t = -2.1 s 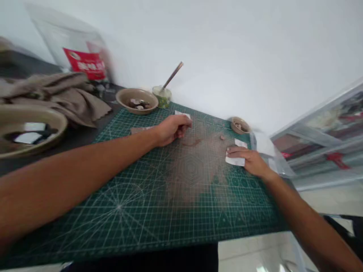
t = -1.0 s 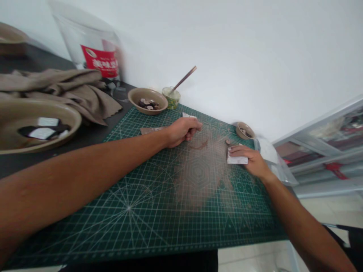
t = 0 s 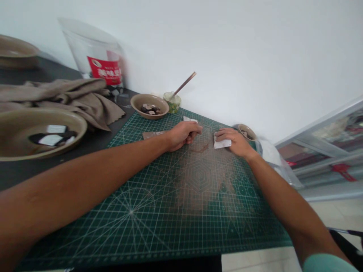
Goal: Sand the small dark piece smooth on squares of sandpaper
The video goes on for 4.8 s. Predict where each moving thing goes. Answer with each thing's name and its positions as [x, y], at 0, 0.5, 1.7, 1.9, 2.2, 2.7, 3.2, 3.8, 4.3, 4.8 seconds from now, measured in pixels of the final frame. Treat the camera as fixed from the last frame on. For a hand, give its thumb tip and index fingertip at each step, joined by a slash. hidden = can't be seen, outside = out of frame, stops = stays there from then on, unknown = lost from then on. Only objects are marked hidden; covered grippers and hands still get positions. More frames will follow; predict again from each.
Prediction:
white sandpaper square: [222, 143] [239, 134] [231, 152] [225, 148] [219, 144] [213, 143] [225, 156] [205, 197] [198, 166] [198, 156]
right hand: [219, 142]/[216, 144] [238, 134]/[234, 134] [230, 153]/[224, 152] [225, 149]/[219, 149] [219, 145]/[214, 146] [210, 145]/[207, 147] [229, 157]/[218, 154] [219, 203]/[205, 191] [207, 173]/[201, 168] [207, 161]/[201, 155]

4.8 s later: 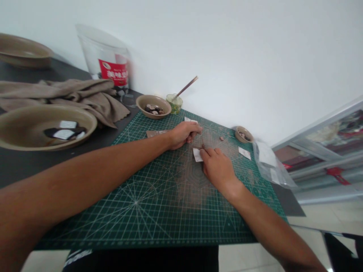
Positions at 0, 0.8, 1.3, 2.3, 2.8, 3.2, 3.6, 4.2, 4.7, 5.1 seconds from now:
white sandpaper square: [198, 155] [213, 167] [214, 153] [208, 187] [198, 188] [196, 191] [195, 189] [193, 167] [202, 155] [209, 187]
left hand: [203, 131]/[198, 133] [206, 133]/[201, 138] [213, 142]/[208, 144] [197, 129]/[192, 130] stops
right hand: [206, 160]/[201, 154] [222, 171]/[210, 164] [223, 155]/[214, 149] [214, 185]/[204, 179] [210, 196]/[199, 185] [214, 197]/[198, 185] [210, 196]/[193, 182] [203, 172]/[196, 166] [214, 162]/[202, 153] [227, 194]/[205, 182]

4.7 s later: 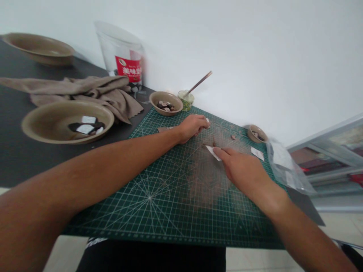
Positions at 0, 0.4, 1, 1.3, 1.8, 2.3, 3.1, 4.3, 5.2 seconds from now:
white sandpaper square: [214, 153] [221, 187] [216, 197] [216, 195] [215, 195] [211, 186] [207, 151] [209, 171] [213, 174]
small dark piece: [233, 137] [233, 137] [233, 137] [233, 137] [233, 137] [233, 137] [233, 137] [233, 138] [216, 172]
left hand: [210, 126]/[205, 128] [210, 125]/[205, 128] [210, 125]/[205, 127] [210, 125]/[205, 127] [210, 125]/[206, 128] [210, 125]/[206, 127] [210, 125]/[205, 128] [213, 158]/[211, 156] [210, 185]/[213, 166]
right hand: [227, 161]/[214, 151] [241, 195]/[217, 181] [231, 205]/[211, 191] [230, 203]/[214, 187] [228, 202]/[213, 189] [220, 194]/[210, 182] [214, 155]/[210, 153] [234, 143]/[235, 134] [220, 177]/[215, 169]

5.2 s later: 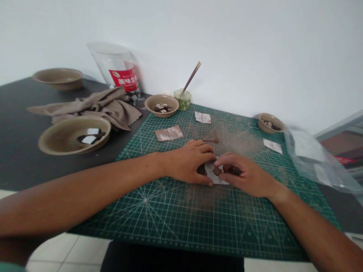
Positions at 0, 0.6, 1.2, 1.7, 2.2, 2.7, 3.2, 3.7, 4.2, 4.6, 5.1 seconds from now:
small dark piece: [217, 171] [216, 173] [214, 169] [214, 172] [210, 172] [216, 163] [219, 172] [215, 173] [212, 166] [210, 170] [215, 161]
left hand: [211, 186]/[215, 165] [204, 169]/[212, 167] [207, 179]/[214, 163] [208, 179]/[221, 155] [208, 179]/[222, 149] [209, 179]/[221, 153] [209, 180]/[221, 153] [208, 180]/[223, 151] [208, 178]/[223, 147] stops
right hand: [221, 177]/[215, 168] [219, 180]/[209, 170] [220, 176]/[214, 177] [218, 178]/[214, 179] [217, 177]/[214, 179] [221, 171]/[218, 173] [223, 175]/[219, 178] [221, 176]/[218, 179] [217, 169]/[216, 171] [216, 173]/[216, 176] [220, 167]/[219, 169]

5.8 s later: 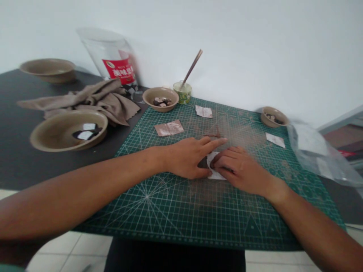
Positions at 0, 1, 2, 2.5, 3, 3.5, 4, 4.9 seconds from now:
small dark piece: [212, 165] [216, 164] [218, 157] [219, 166] [216, 169] [218, 166] [215, 175] [212, 161]
right hand: [217, 168]/[216, 171] [218, 168]/[217, 170] [221, 163]/[220, 165] [221, 171]/[218, 172] [222, 173]/[220, 175] [222, 172]/[220, 175] [219, 175]/[218, 178] [218, 166]/[218, 167]

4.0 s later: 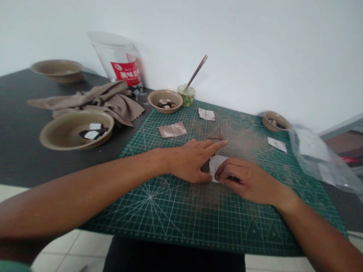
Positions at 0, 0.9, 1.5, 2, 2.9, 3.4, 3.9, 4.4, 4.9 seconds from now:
small dark piece: [217, 177] [214, 163] [225, 165] [221, 175] [212, 167] [223, 156] [228, 166] [219, 175] [214, 165]
right hand: [221, 177]/[220, 180] [220, 168]/[220, 169] [226, 168]/[225, 171] [224, 174]/[223, 177] [220, 169]/[218, 171] [226, 162]/[227, 165] [229, 170]/[228, 173] [223, 175]/[223, 178] [222, 167]/[220, 170]

